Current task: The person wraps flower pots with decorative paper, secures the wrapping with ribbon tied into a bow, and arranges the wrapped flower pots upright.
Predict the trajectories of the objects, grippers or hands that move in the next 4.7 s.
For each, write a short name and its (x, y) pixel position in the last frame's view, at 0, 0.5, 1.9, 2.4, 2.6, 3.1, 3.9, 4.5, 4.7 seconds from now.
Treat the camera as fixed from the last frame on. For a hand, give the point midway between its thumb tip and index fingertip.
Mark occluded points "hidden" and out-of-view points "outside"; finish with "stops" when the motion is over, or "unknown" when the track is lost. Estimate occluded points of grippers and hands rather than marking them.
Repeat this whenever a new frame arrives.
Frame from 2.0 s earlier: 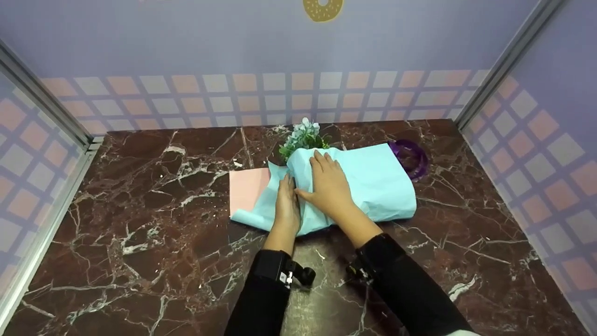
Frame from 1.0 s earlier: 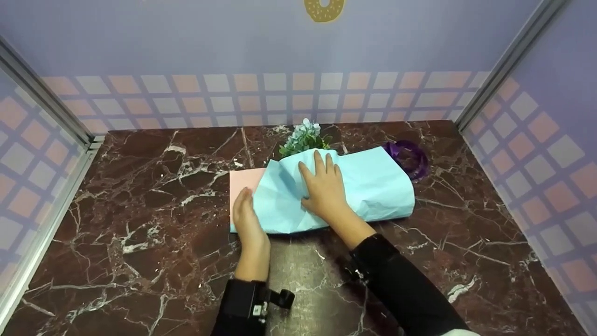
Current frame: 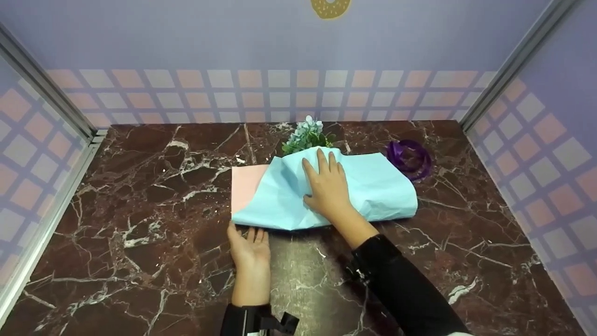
light blue and pink wrapping paper: (354, 190) (356, 191) (355, 191) (297, 190) (299, 187) (300, 187) (319, 193) (329, 195) (330, 196)
left hand: (232, 222) (277, 203) (250, 210) (253, 203) (261, 194) (281, 183) (302, 179) (310, 171) (315, 168)
right hand: (302, 173) (302, 173) (302, 173) (304, 173) (306, 172) (307, 172) (314, 154) (323, 149) (324, 152)

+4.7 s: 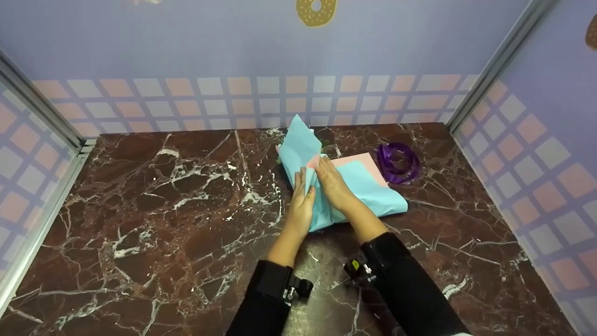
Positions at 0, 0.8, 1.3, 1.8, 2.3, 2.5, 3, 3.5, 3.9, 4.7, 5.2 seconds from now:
light blue and pink wrapping paper: (321, 200) (321, 196) (322, 194) (325, 192) (327, 191) (327, 192) (330, 185) (334, 182) (335, 183) (337, 183) (332, 182)
left hand: (305, 173) (304, 165) (312, 161) (316, 161) (316, 162) (317, 161) (320, 158) stops
right hand: (314, 157) (322, 152) (324, 152) (329, 147) (322, 150) (314, 155) (336, 166) (347, 177) (357, 168) (325, 201) (340, 178)

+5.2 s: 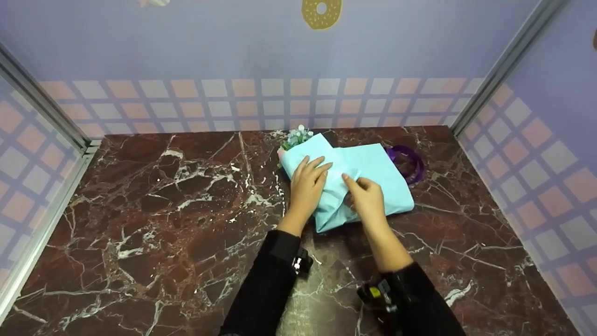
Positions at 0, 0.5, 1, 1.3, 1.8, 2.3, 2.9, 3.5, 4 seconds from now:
light blue and pink wrapping paper: (336, 185) (335, 185) (333, 189) (333, 202) (326, 199) (325, 193) (322, 196) (322, 204) (330, 211)
left hand: (326, 163) (319, 158) (327, 166) (324, 167) (313, 159) (296, 169) (294, 174) (311, 168) (332, 179)
right hand: (344, 181) (354, 190) (336, 164) (316, 156) (320, 159) (324, 158) (323, 166) (320, 179) (329, 184)

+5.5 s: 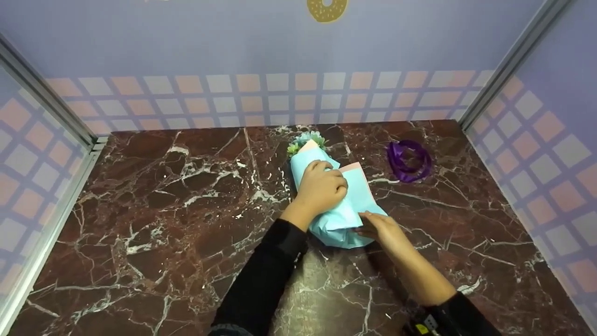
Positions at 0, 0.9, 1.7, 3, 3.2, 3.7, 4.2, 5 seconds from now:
left hand: (340, 181) (341, 181) (341, 181) (341, 180) (341, 180) (341, 181) (339, 171) (340, 161)
right hand: (357, 211) (384, 222) (382, 228) (382, 215) (387, 215) (380, 207) (362, 204) (345, 207)

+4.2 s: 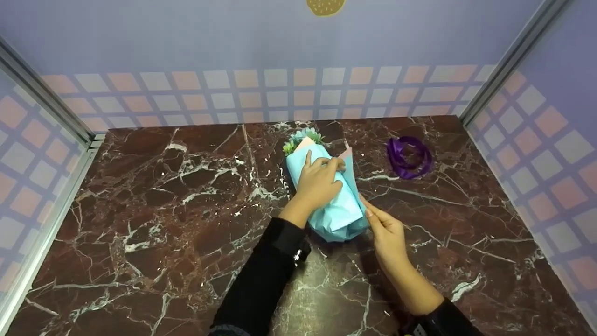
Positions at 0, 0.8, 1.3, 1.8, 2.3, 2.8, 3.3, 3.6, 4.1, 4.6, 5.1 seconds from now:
left hand: (338, 168) (339, 158) (332, 160) (334, 161) (332, 161) (328, 160) (328, 160) stops
right hand: (361, 201) (343, 204) (351, 212) (341, 215) (341, 218) (351, 217) (351, 216) (343, 223) (337, 226) (335, 236) (339, 231)

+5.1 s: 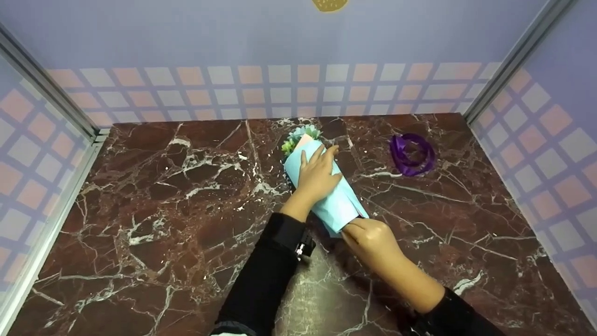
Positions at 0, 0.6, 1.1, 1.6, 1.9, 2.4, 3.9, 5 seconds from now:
light blue and pink wrapping paper: (332, 198) (332, 199) (330, 198) (327, 199) (326, 200) (319, 191) (312, 196) (310, 199)
left hand: (336, 156) (334, 156) (333, 155) (331, 157) (330, 159) (285, 171) (291, 172) (289, 178)
right hand: (341, 226) (360, 190) (331, 176) (333, 172) (330, 175) (326, 177) (334, 177) (400, 166)

